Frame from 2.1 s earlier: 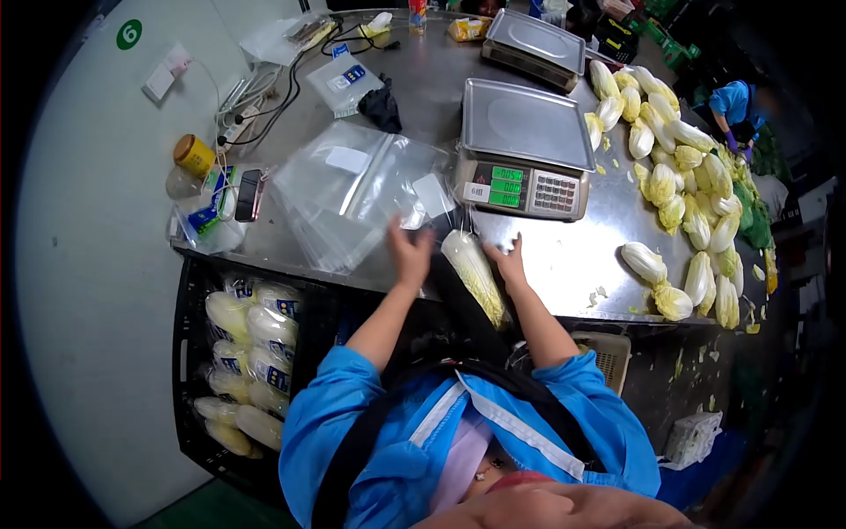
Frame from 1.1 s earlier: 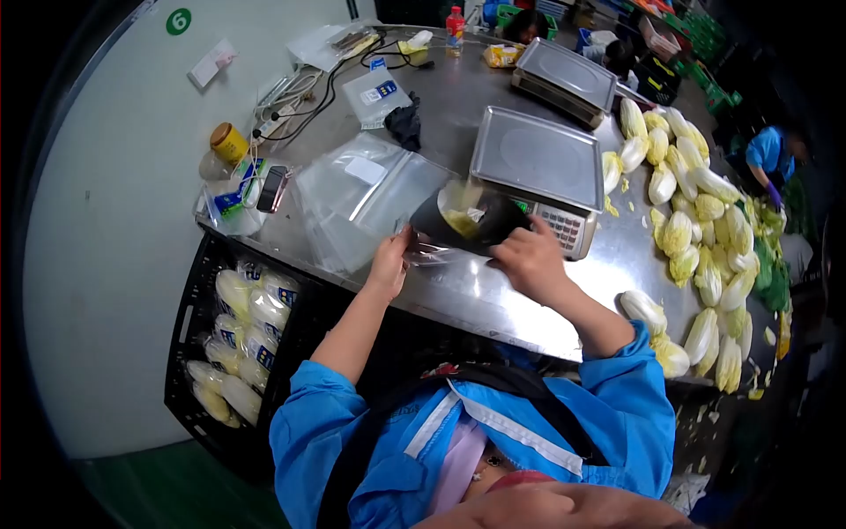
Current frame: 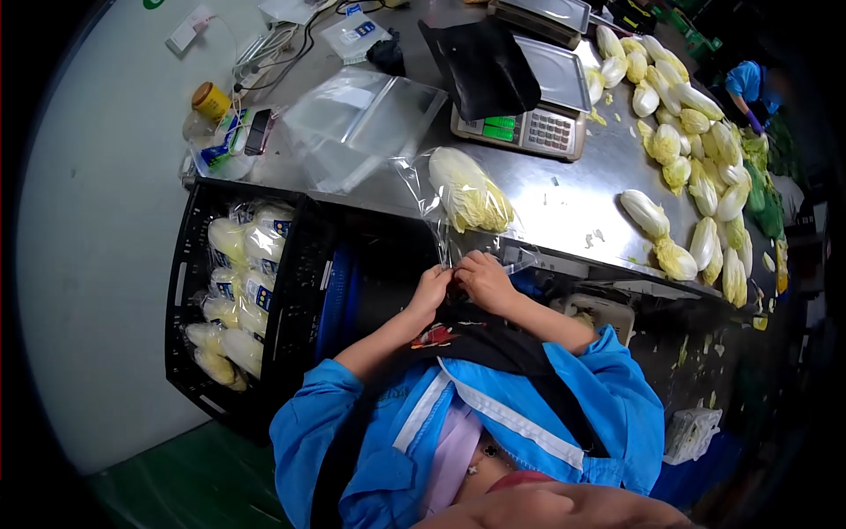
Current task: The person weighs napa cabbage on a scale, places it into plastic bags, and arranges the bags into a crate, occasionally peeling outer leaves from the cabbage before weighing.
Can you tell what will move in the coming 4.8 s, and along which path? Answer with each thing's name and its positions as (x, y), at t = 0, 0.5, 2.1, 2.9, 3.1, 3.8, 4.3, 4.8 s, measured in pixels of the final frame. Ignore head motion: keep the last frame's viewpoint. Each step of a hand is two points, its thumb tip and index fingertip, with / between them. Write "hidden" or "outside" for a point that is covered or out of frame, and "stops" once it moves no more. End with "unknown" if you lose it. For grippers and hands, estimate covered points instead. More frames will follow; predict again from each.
black plastic sheet: (481, 66) (481, 66) (481, 66) (481, 66) (481, 66) (481, 66) (562, 82) (552, 88)
clear plastic bag: (465, 212) (466, 213) (379, 182) (232, 389) (233, 375) hidden hidden hidden
pale yellow napa cabbage bundle: (469, 192) (470, 188) (376, 167) (229, 391) (230, 376) hidden hidden hidden
large napa cabbage: (703, 243) (703, 243) (703, 243) (703, 243) (703, 243) (703, 243) (709, 235) (652, 92)
left hand: (452, 272)/(461, 273) (438, 278)/(445, 281) (316, 204)/(301, 194) (204, 375)/(193, 377) (234, 362)/(222, 354) (447, 88)/(458, 61) (593, 99)/(589, 94) (609, 67)/(614, 76)
right hand: (462, 288)/(462, 280) (586, 351)/(586, 347) (437, 209)/(405, 163) (304, 295)/(291, 280) (308, 298)/(297, 283) (564, 188)/(569, 173) (697, 244)/(717, 247) (678, 112)/(680, 103)

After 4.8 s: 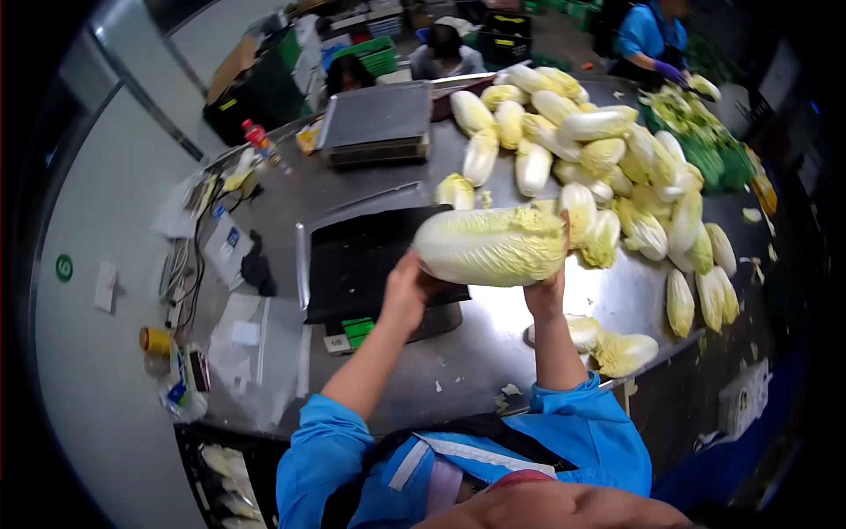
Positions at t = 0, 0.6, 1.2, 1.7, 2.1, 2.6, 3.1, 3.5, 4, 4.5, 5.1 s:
large napa cabbage: (489, 246) (378, 255) (389, 255) (388, 247) (369, 268) (369, 268) (369, 268) (369, 268) (369, 268) (357, 270) (379, 339)
slender greenish napa cabbage: (685, 222) (685, 222) (685, 222) (685, 222) (685, 222) (687, 215) (673, 218) (532, 240) (347, 223) (360, 251) (360, 251)
left hand: (413, 252)/(431, 248) (271, 277)/(279, 294) (359, 270)/(356, 222) (361, 274)/(376, 227) (351, 280)/(346, 240) (259, 303)/(259, 298) (283, 307)/(281, 300) (284, 362)/(284, 356) (287, 360)/(286, 354) (307, 372)/(308, 366) (313, 425)/(283, 347)
right hand: (529, 274)/(544, 223) (491, 249)/(491, 240) (586, 319)/(587, 313) (568, 350)/(567, 345) (593, 332)/(595, 325) (669, 231)/(697, 232) (690, 259)/(677, 237) (542, 229)/(527, 209) (336, 241)/(318, 204) (374, 282)/(338, 254) (377, 413)/(387, 325)

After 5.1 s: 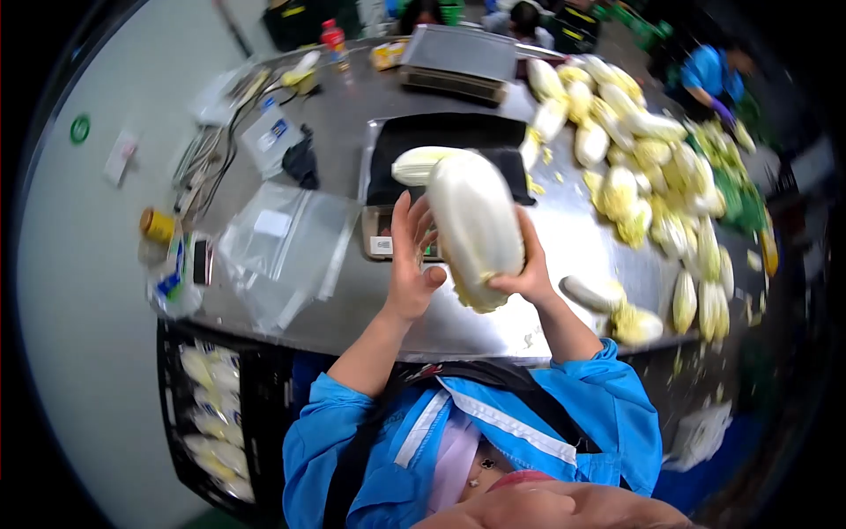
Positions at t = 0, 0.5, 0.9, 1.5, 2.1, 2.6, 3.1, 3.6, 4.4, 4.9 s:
large napa cabbage: (473, 227) (554, 398) (619, 456) (634, 519) (646, 456) (652, 451) (647, 439) (643, 434) (620, 427) (624, 427)
outer cabbage leaf: hidden (530, 403) (614, 454) (681, 452) hidden hidden hidden hidden hidden hidden
left hand: (444, 276)/(404, 195) (567, 378)/(578, 356) (643, 457)/(656, 430) (672, 461)/(687, 459) (685, 451)/(676, 454) (687, 451)/(680, 444) (683, 443)/(679, 428) (676, 437)/(675, 418) (660, 429)/(656, 416) (662, 428)/(658, 413)
right hand: (489, 285)/(506, 206) (555, 428)/(604, 384) (641, 480)/(650, 448) outside/(671, 504) (677, 485)/(686, 474) (674, 472)/(693, 455) (670, 462)/(690, 439) (671, 457)/(689, 432) (657, 445)/(660, 426) (658, 443)/(671, 426)

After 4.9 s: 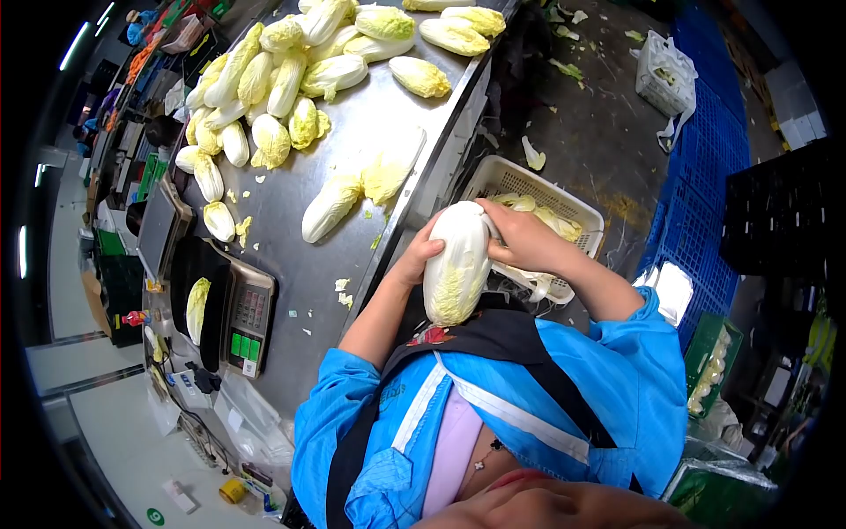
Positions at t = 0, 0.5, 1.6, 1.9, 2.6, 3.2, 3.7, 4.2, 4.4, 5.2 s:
black plastic sheet: (204, 299) (204, 299) (204, 299) (204, 299) (204, 299) (204, 299) (204, 299) (204, 299) (204, 299) (243, 352)
large napa cabbage: (456, 263) (430, 252) (455, 262) (454, 265) (374, 272) (223, 342) (157, 298) (168, 306) (181, 311) (214, 350)
slender greenish napa cabbage: (197, 309) (197, 309) (197, 309) (197, 309) (197, 309) (197, 309) (197, 309) (199, 318) (200, 323) (240, 346)
outer cabbage leaf: (490, 238) (478, 257) hidden hidden hidden hidden hidden hidden hidden hidden
left hand: (445, 242)/(462, 210) (391, 229)/(430, 206) (447, 246)/(448, 206) (437, 242)/(451, 211) (316, 270)/(348, 228) (255, 413)/(249, 399) (239, 398)/(235, 394) (199, 341)/(185, 335) (199, 348)/(187, 341) (232, 366)/(240, 355)
right hand: (489, 243)/(482, 206) (509, 210)/(499, 197) (477, 240)/(478, 205) (488, 249)/(476, 213) (434, 302)/(428, 232) (246, 364)/(245, 333) (160, 295)/(152, 277) (169, 297)/(162, 289) (181, 303)/(177, 298) (233, 370)/(196, 338)

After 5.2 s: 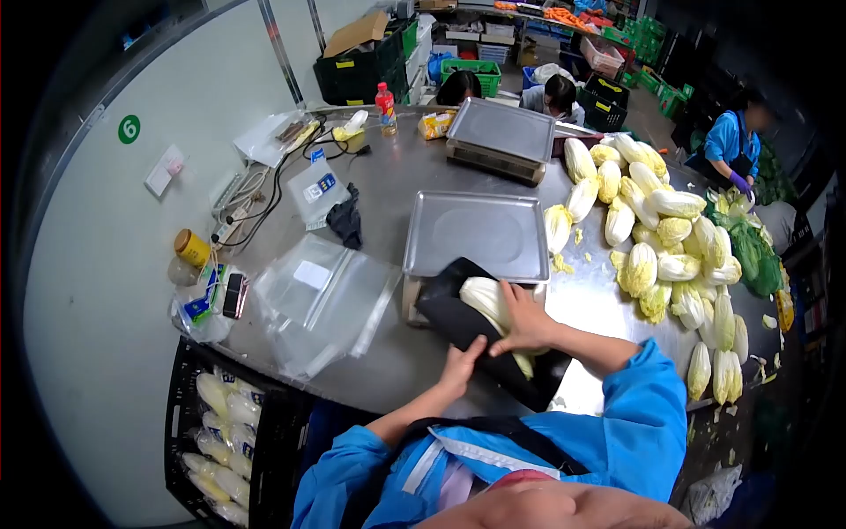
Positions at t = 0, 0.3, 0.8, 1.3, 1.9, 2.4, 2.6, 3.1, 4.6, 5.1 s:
black plastic sheet: (482, 333) (487, 398) (454, 399) (451, 398) (429, 397) (406, 377) (399, 393) (405, 404) (515, 198) (452, 221)
large napa cabbage: (492, 307) (506, 392) (469, 402) (464, 404) (423, 407) (405, 371) (402, 390) (416, 403) (469, 361) (485, 361)
slender greenish napa cabbage: (502, 339) (488, 368) (464, 413) (458, 412) (418, 405) (389, 399) (378, 396) (387, 401) (423, 363) (438, 366)
clear plastic bag: hidden (310, 311) (311, 303) (309, 311) (354, 362) (376, 369) (374, 380) (401, 412) (438, 365) (462, 374)
left hand: (482, 339)/(479, 331) (458, 414)/(460, 401) (354, 314)/(349, 300) (347, 330)/(349, 321) (420, 414)/(430, 400) (378, 372)/(395, 376) (355, 373)/(358, 366) (371, 443)/(380, 443) (366, 346)/(386, 356) (356, 349)/(374, 364)
right hand: (492, 352)/(505, 281) (492, 427)/(520, 376) (451, 434)/(491, 396) (445, 432)/(485, 399) (413, 432)/(432, 401) (386, 389)/(415, 357) (416, 375)/(431, 359) (442, 453)/(443, 452) (591, 320)/(599, 312) (506, 383)/(507, 382)

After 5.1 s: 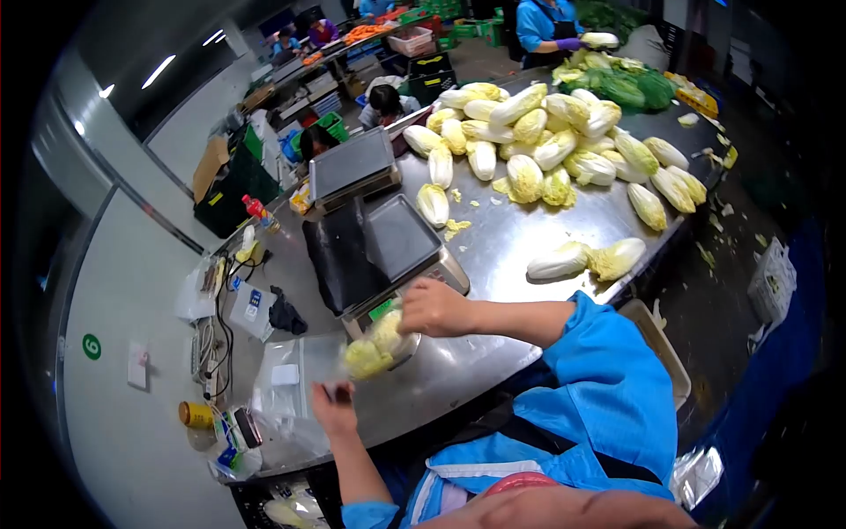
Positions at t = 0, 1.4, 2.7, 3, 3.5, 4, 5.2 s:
large napa cabbage: (393, 331) (443, 383) (444, 383) (453, 377) (451, 378) (304, 504) (348, 427)
slender greenish napa cabbage: (364, 357) (413, 405) (410, 404) (419, 397) (421, 391) outside (374, 423)
clear plastic bag: (375, 349) (438, 412) (426, 394) (437, 388) (437, 385) (309, 524) (358, 425)
left hand: (310, 384)/(327, 387) (442, 469)/(452, 469) (392, 418)/(408, 419) (413, 417)/(411, 424) (410, 378)/(392, 380) outside outside
right hand: (410, 334)/(410, 332) (555, 431)/(562, 422) (469, 370)/(473, 385) (479, 375)/(486, 375) (448, 377)/(449, 364) (340, 496)/(315, 473) (358, 412)/(351, 403)

